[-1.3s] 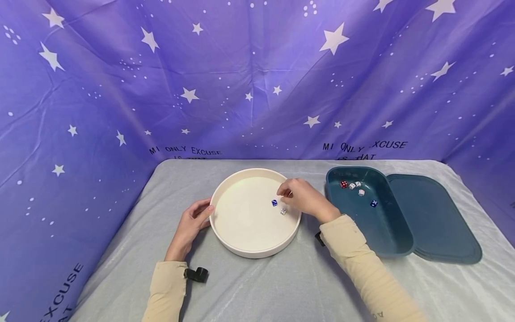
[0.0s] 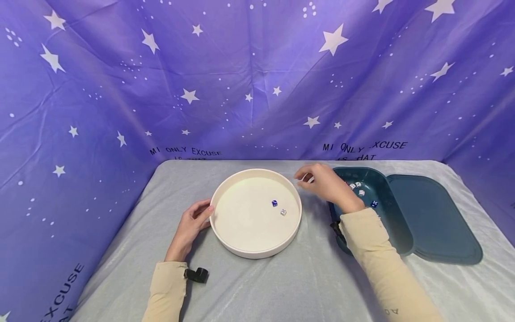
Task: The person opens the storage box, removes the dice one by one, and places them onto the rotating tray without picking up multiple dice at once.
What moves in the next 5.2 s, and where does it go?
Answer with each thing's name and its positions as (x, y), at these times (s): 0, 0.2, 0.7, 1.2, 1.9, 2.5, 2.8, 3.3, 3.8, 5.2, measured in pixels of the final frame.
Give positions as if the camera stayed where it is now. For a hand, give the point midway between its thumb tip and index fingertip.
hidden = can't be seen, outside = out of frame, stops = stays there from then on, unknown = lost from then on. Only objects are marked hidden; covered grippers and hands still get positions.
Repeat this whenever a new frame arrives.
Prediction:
right hand: (300, 182) (305, 181) (321, 180) (333, 179) (341, 180) (344, 183) (345, 184) (345, 185) (346, 189) (340, 181)

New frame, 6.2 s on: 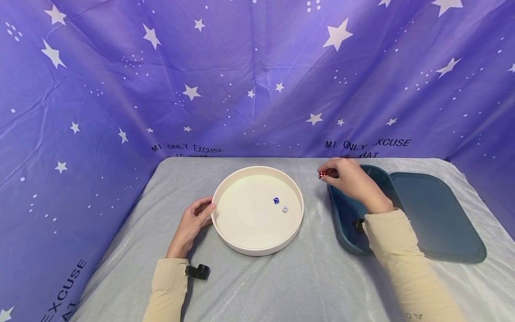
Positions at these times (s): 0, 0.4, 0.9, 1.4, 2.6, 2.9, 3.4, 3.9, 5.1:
red die: (323, 174) (314, 175) (305, 179) (297, 186) (284, 197) (283, 203) stops
right hand: (324, 176) (315, 177) (307, 181) (299, 189) (284, 201) (284, 201) (286, 197) (294, 191) (322, 180)

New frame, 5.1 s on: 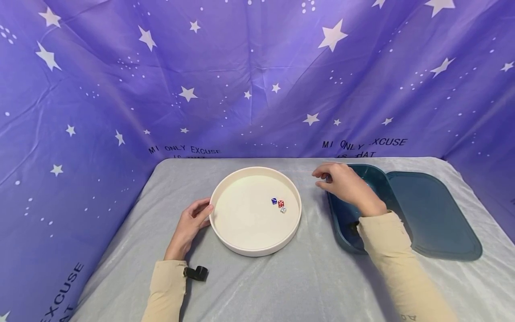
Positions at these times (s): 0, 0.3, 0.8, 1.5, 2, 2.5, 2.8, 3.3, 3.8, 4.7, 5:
right hand: (319, 180) (326, 180) (338, 179) (347, 181) (349, 182) stops

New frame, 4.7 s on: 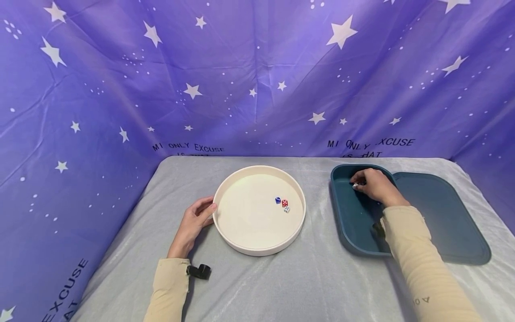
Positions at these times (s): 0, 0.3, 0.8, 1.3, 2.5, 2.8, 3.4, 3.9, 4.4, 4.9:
white die: (356, 186) (354, 185) (354, 182) (348, 178) (320, 176) (309, 180) (293, 191) (281, 202) (279, 205) (277, 208)
right hand: (359, 185) (357, 184) (357, 181) (353, 177) (324, 177) (313, 180) (296, 192) (284, 202) (282, 203) (286, 201)

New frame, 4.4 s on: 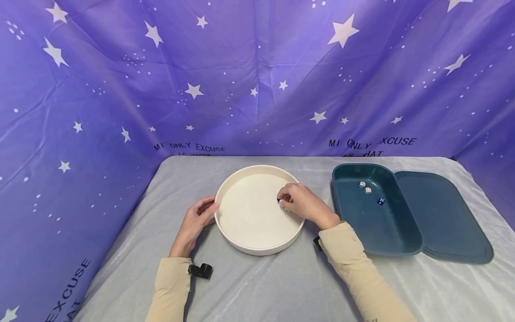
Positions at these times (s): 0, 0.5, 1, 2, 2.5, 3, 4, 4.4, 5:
right hand: (283, 203) (287, 201) (301, 192) (339, 183) (353, 182) (364, 184) (369, 188) (371, 190) (372, 192)

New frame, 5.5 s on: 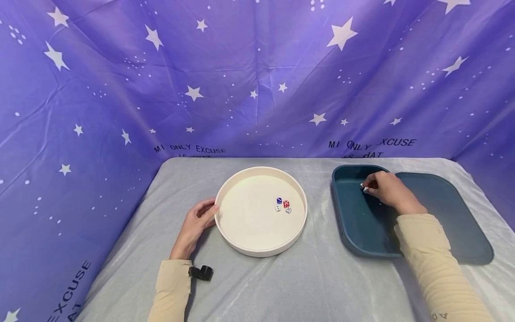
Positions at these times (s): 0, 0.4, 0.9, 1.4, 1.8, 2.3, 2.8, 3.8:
white die: (366, 189) (363, 187) (353, 183) (340, 181) (331, 182) (314, 186) (304, 188) (283, 207)
right hand: (372, 190) (367, 186) (356, 183) (345, 181) (335, 182) (318, 187) (307, 189) (286, 207)

